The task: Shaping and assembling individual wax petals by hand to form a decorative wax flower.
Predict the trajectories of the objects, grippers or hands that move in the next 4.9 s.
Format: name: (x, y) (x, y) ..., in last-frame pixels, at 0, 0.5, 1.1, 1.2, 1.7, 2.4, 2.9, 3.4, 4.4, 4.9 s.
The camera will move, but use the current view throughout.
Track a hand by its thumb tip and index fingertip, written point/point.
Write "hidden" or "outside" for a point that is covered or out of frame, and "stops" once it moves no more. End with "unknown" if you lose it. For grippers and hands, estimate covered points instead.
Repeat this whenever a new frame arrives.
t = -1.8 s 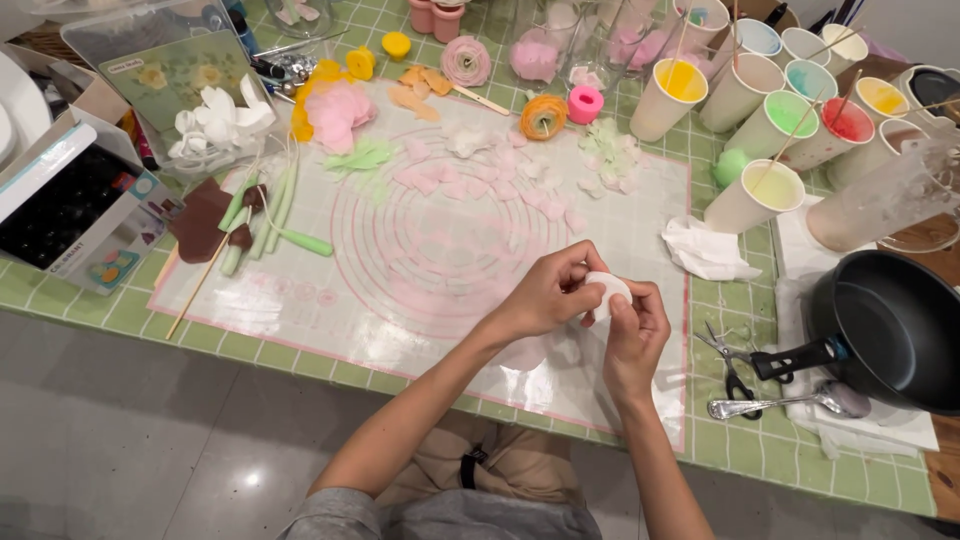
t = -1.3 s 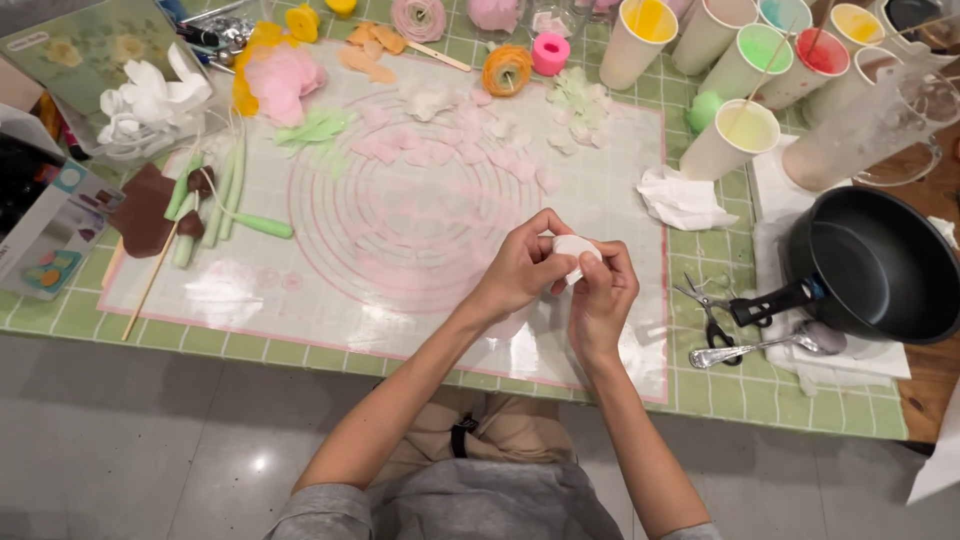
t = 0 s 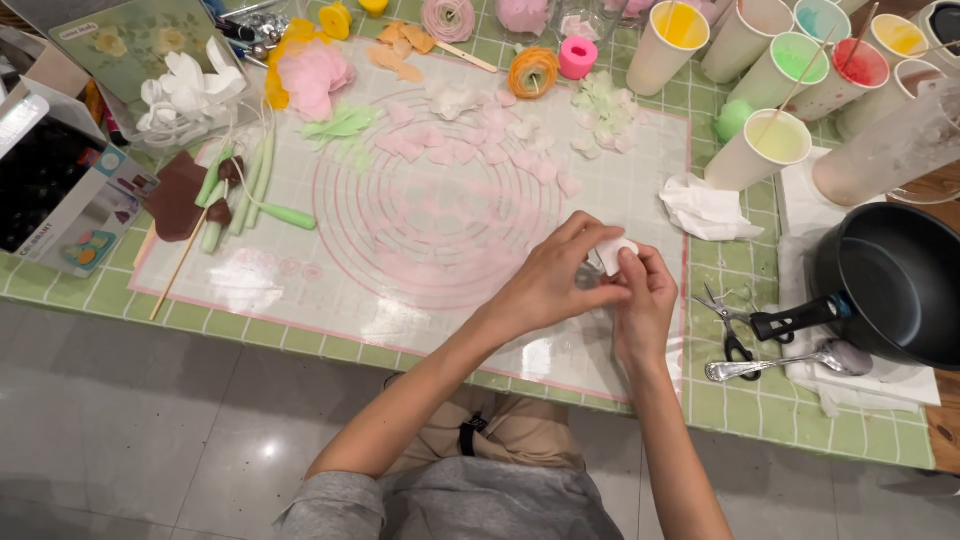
white concave petal mold half: (617, 255) (621, 256) (650, 264) (650, 267) (644, 273) hidden hidden (652, 290) (625, 277) (536, 264)
white solid petal mold half: (597, 262) (600, 256) (590, 299) (589, 300) (589, 300) (589, 300) (589, 300) (589, 300) (589, 300) hidden
white petal outline cutter: hidden hidden (587, 258) (587, 258) (587, 258) (587, 258) (587, 258) (587, 258) (515, 256) (480, 255)
pale pink wax petal: hidden hidden (651, 261) (651, 264) (641, 268) (595, 247) (582, 245) hidden hidden hidden
left hand: (619, 297)/(618, 234) (606, 281)/(600, 245) (590, 317)/(598, 283) (602, 271)/(608, 256) (628, 267)/(623, 260) (583, 245)/(571, 251) (572, 243)/(558, 253) (465, 143)/(453, 146) (534, 266)/(529, 235) (488, 275)/(487, 247)
right hand: (632, 256)/(621, 247) (628, 262)/(620, 233) (676, 269)/(648, 243) (678, 271)/(650, 247) (664, 276)/(646, 258) (596, 269)/(602, 260) (593, 264)/(604, 247) (624, 258)/(626, 246) (592, 255)/(595, 244) (503, 267)/(504, 242)

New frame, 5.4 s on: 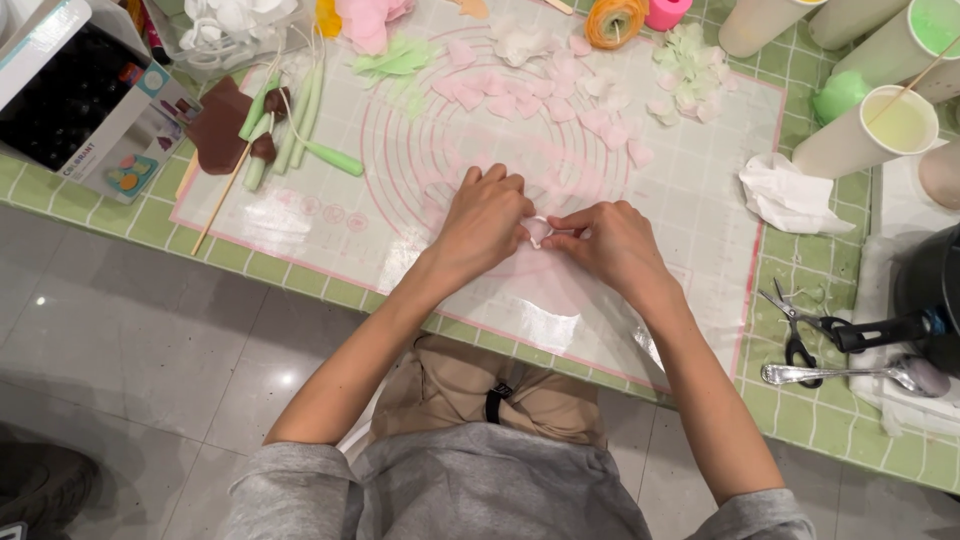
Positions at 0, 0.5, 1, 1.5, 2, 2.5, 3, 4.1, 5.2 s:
left hand: (519, 237)/(527, 217) (522, 221)/(520, 215) (521, 225)/(517, 218) (523, 221)/(528, 209) (533, 228)/(532, 212) (521, 215)/(540, 204) (529, 234)/(540, 208) stops
right hand: (547, 244)/(554, 227) (546, 238)/(545, 228) (546, 238)/(547, 231) (548, 237)/(548, 225) (569, 235)/(554, 214) (574, 229)/(565, 210) (552, 263)/(559, 214) stops

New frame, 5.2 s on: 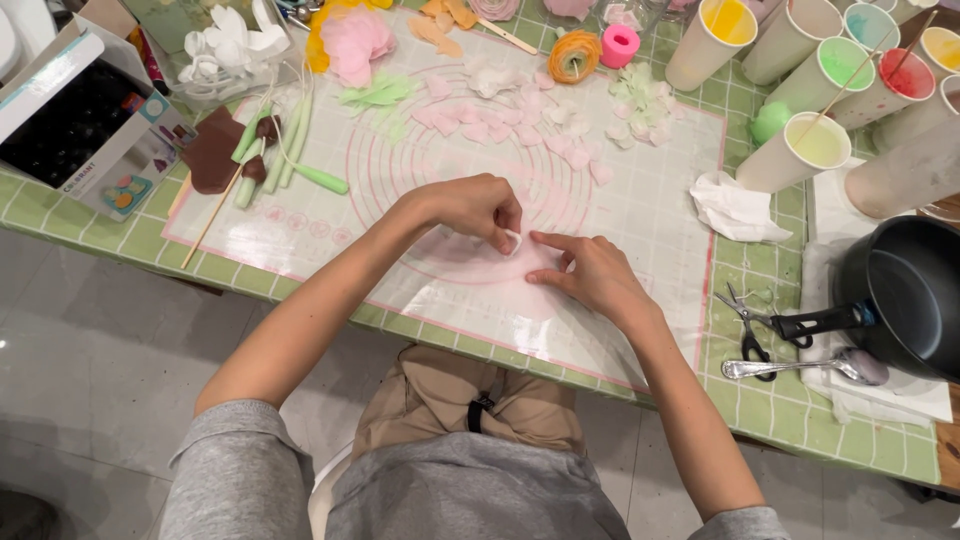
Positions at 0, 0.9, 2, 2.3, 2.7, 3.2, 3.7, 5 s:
white concave petal mold half: hidden (650, 266) (690, 286) (680, 291) (654, 259) (636, 262) (658, 256) (662, 246)
white petal outline cutter: (511, 241) (597, 235) (618, 248) stops
pale pink wax petal: hidden (602, 234) (688, 236) (677, 236) (660, 251) (637, 257) (660, 253) hidden
left hand: (505, 247)/(506, 240) (601, 232)/(599, 227) (628, 226)/(638, 217) (661, 216)/(654, 223) (654, 246)/(645, 247) (633, 256)/(630, 240) (656, 243)/(650, 230) (660, 268)/(675, 215)
right hand: (529, 283)/(533, 237) (611, 247)/(615, 217) (693, 254)/(679, 253) (684, 256)/(671, 254) (689, 240)/(649, 220) (671, 241)/(632, 233) (685, 245)/(656, 232) (671, 247)/(661, 222)

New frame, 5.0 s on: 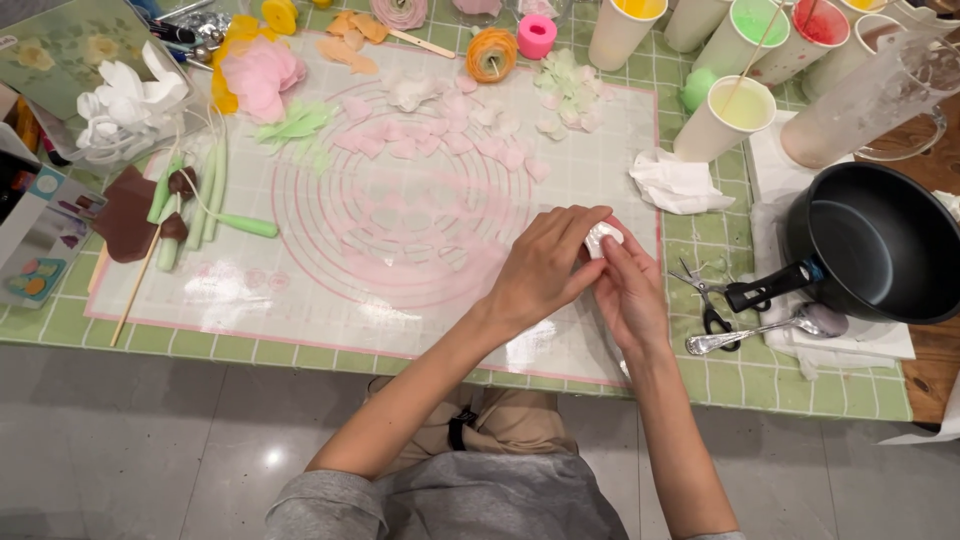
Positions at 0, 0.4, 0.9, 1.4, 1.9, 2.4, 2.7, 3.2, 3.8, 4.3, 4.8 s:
white concave petal mold half: (603, 239) (604, 218) (591, 218) (580, 145) (595, 156) (584, 176) (579, 176) (591, 149) (603, 156) (640, 149) (607, 173)
white solid petal mold half: hidden (596, 232) hidden hidden hidden hidden hidden hidden (584, 158) (553, 258) (551, 290)
pale pink wax petal: hidden hidden hidden hidden hidden hidden hidden hidden hidden (641, 146) (607, 170)
left hand: (599, 265)/(603, 211) (589, 235)/(594, 205) (581, 220)/(584, 208) (580, 148)/(583, 133) (593, 167)/(586, 145) (579, 165)/(574, 161) (579, 162)/(577, 159) (582, 160)/(583, 138) (588, 172)/(578, 128) (552, 260)/(560, 225) (586, 169)/(588, 142)
right hand: (610, 239)/(598, 213) (605, 234)/(608, 200) (602, 224)/(605, 222) (601, 149)/(598, 149) (614, 159)/(607, 160) (605, 173)/(599, 186) (594, 170)/(595, 179) (608, 148)/(601, 155) (606, 163)/(600, 137) (666, 151)/(637, 128) (631, 173)/(608, 163)

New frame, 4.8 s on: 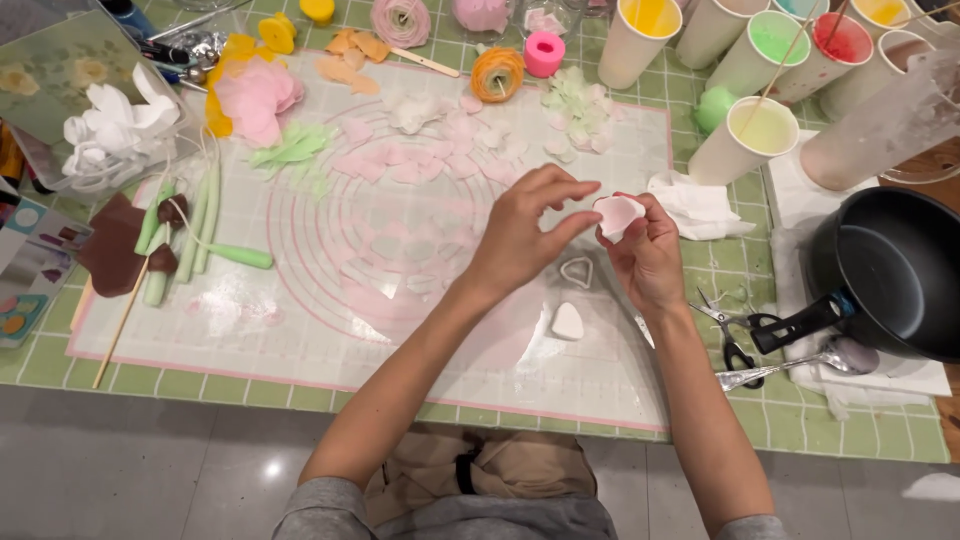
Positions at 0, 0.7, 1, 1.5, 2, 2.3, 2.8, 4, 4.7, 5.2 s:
white concave petal mold half: (617, 216) (620, 214) (629, 217) (614, 235) (537, 294) (534, 295) (530, 295) (528, 287) hidden hidden
white petal outline cutter: (576, 272) (576, 272) (576, 272) (551, 256) (478, 295) (481, 294) (481, 297) (487, 293) (494, 290) (498, 287)
pale pink wax petal: (617, 213) (492, 194) hidden hidden hidden hidden hidden hidden hidden hidden
left hand: (596, 221)/(597, 192) (486, 185)/(479, 187) (495, 186)/(484, 172) (547, 276)/(545, 246) (475, 320)/(480, 282) (477, 319)/(480, 280) (467, 308)/(469, 289) (465, 302)/(467, 289) (489, 301)/(486, 296) (488, 307)/(486, 293)
right hand: (643, 218)/(618, 205) (649, 196)/(613, 180) (654, 193)/(629, 194) (606, 215)/(599, 220) (512, 304)/(501, 293) (503, 307)/(496, 292) (493, 309)/(493, 287) (489, 307)/(500, 290) (501, 309)/(503, 293) (499, 307)/(504, 285)

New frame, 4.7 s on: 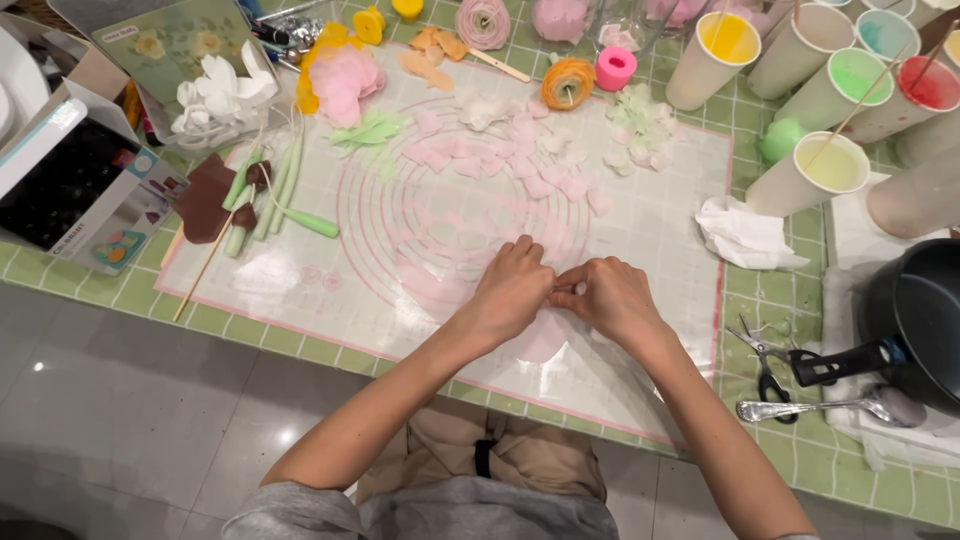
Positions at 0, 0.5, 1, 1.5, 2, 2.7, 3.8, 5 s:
white concave petal mold half: hidden hidden (594, 289) (591, 291) (596, 297) (603, 302) (610, 299) (692, 261)
white petal outline cutter: (543, 287) (548, 289) (544, 288) (542, 291) (543, 293) (545, 292) (527, 297) (651, 215)
pale pink wax petal: hidden hidden hidden hidden hidden hidden (528, 297) (656, 217)
left hand: (539, 295)/(537, 290) (539, 300)/(539, 287) (533, 299)/(535, 287) (534, 307)/(544, 278) (534, 302)/(546, 277) (537, 304)/(536, 293) (535, 295)/(530, 293) (662, 219)/(655, 215)
right hand: (551, 304)/(554, 290) (550, 301)/(556, 282) (559, 305)/(565, 275) (557, 307)/(563, 277) (559, 312)/(565, 279) (568, 313)/(572, 285) (569, 310)/(571, 265) (662, 232)/(678, 204)

